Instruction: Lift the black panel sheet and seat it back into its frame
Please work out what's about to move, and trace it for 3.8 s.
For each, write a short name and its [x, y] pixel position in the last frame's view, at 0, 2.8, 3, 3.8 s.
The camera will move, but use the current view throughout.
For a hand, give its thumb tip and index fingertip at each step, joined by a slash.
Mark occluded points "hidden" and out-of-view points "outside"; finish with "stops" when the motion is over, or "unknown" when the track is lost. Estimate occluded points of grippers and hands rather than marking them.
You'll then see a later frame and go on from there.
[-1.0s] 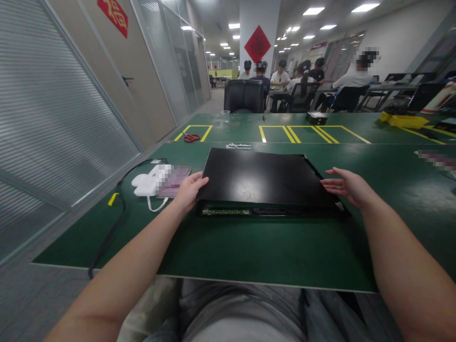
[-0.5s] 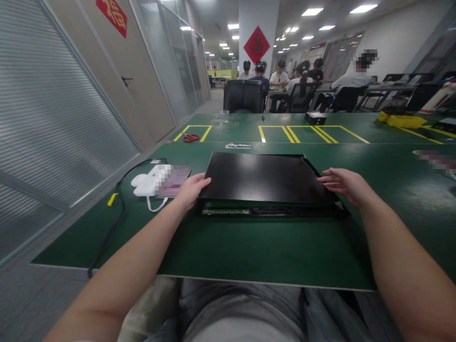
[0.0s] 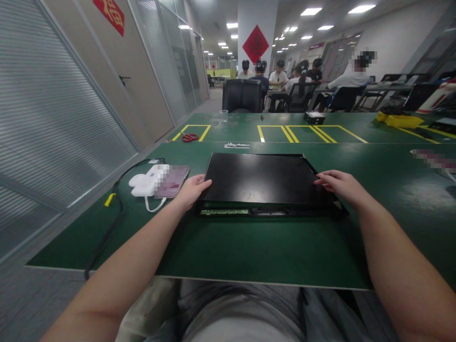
left hand: [216, 182]/[213, 178] [210, 186]/[210, 179] [218, 196]/[218, 186] [214, 207]/[221, 193]

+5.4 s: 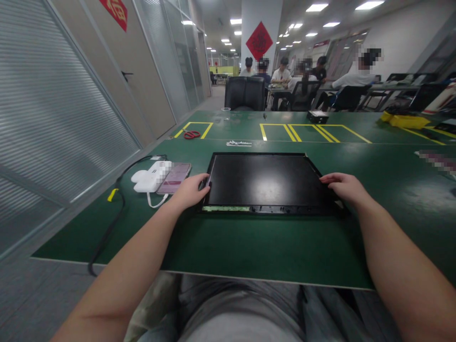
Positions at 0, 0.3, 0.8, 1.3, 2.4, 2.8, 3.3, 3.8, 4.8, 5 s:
left hand: [208, 187]/[211, 177] [208, 185]/[212, 178] [209, 185]/[212, 178] [208, 184]/[212, 178] [208, 185]/[208, 176] [204, 187]/[205, 182] [204, 182]/[212, 178] [209, 176]/[204, 170] [210, 171]/[206, 167] [208, 169]/[207, 165]

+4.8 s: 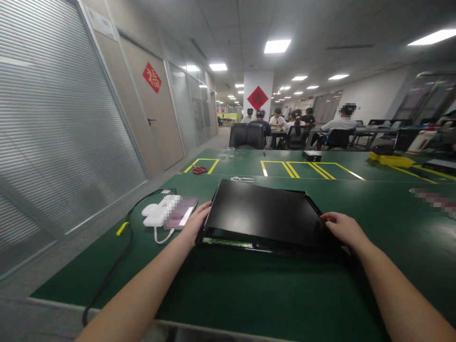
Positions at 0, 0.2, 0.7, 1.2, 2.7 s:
black panel sheet: [265, 210] [266, 209] [266, 208] [266, 208] [288, 203]
right hand: [328, 222]/[320, 219] [327, 222]/[320, 220] [327, 222]/[321, 220] [328, 221]/[322, 218] [345, 209]/[345, 208]

